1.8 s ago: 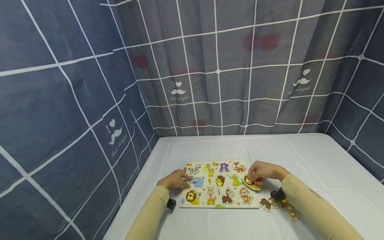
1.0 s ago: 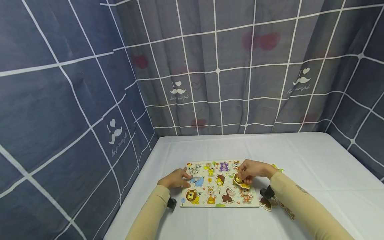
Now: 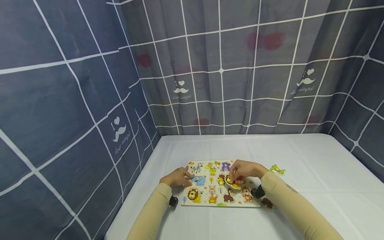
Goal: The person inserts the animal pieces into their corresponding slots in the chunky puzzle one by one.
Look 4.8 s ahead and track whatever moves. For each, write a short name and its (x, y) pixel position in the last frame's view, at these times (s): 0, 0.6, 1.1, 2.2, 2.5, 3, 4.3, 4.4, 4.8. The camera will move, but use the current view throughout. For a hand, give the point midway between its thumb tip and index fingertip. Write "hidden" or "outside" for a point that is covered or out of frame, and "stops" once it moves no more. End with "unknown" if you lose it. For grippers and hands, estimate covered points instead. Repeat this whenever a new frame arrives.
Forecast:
yellow lion puzzle piece: (233, 182) (227, 182) (225, 183) (215, 186) (212, 186) (210, 187) (201, 192) (199, 192) (196, 193)
right hand: (232, 183) (226, 184) (223, 184) (213, 186) (210, 187) (207, 188) (198, 193) (197, 193) (194, 194)

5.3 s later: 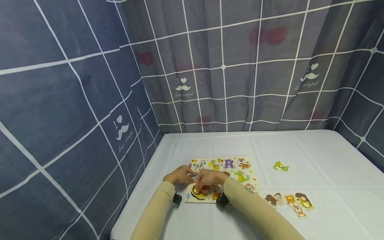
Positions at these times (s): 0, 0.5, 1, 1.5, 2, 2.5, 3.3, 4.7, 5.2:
right hand: (196, 193) (195, 194) (194, 194) (194, 195) (195, 194) (198, 192) (214, 185) (252, 168) (263, 165)

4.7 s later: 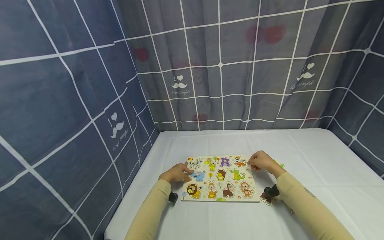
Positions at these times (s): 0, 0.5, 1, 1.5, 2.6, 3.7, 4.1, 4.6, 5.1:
green crocodile puzzle piece: (278, 165) (277, 165) (275, 165) (274, 164) (274, 165) (266, 166) (263, 167) (260, 168) (257, 168)
right hand: (248, 166) (259, 163) (269, 163) (276, 166) (275, 166) (265, 166) (262, 166) (258, 168) (255, 169)

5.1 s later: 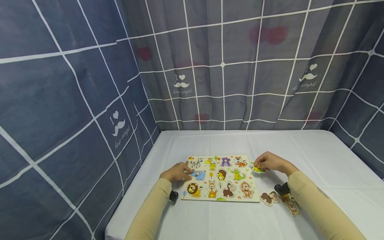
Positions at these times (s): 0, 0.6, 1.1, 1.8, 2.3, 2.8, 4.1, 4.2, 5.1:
green crocodile puzzle piece: (258, 169) (251, 172) (247, 172) (242, 175) (240, 175) stops
right hand: (256, 169) (249, 171) (245, 171) (240, 173) stops

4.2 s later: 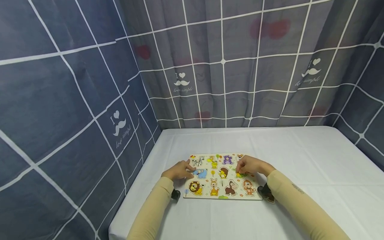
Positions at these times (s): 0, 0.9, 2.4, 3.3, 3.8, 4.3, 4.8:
right hand: (238, 174) (241, 173) (258, 184) (269, 193) (272, 197) stops

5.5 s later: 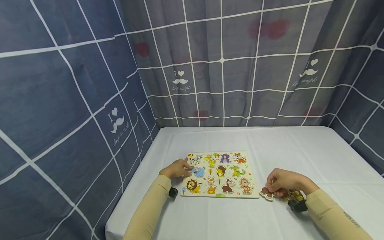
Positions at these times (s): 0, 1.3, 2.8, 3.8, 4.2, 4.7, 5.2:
dark brown gorilla puzzle piece: (266, 193) (250, 186) (231, 190) (229, 190) stops
right hand: (271, 195) (255, 186) (232, 188) (230, 189) stops

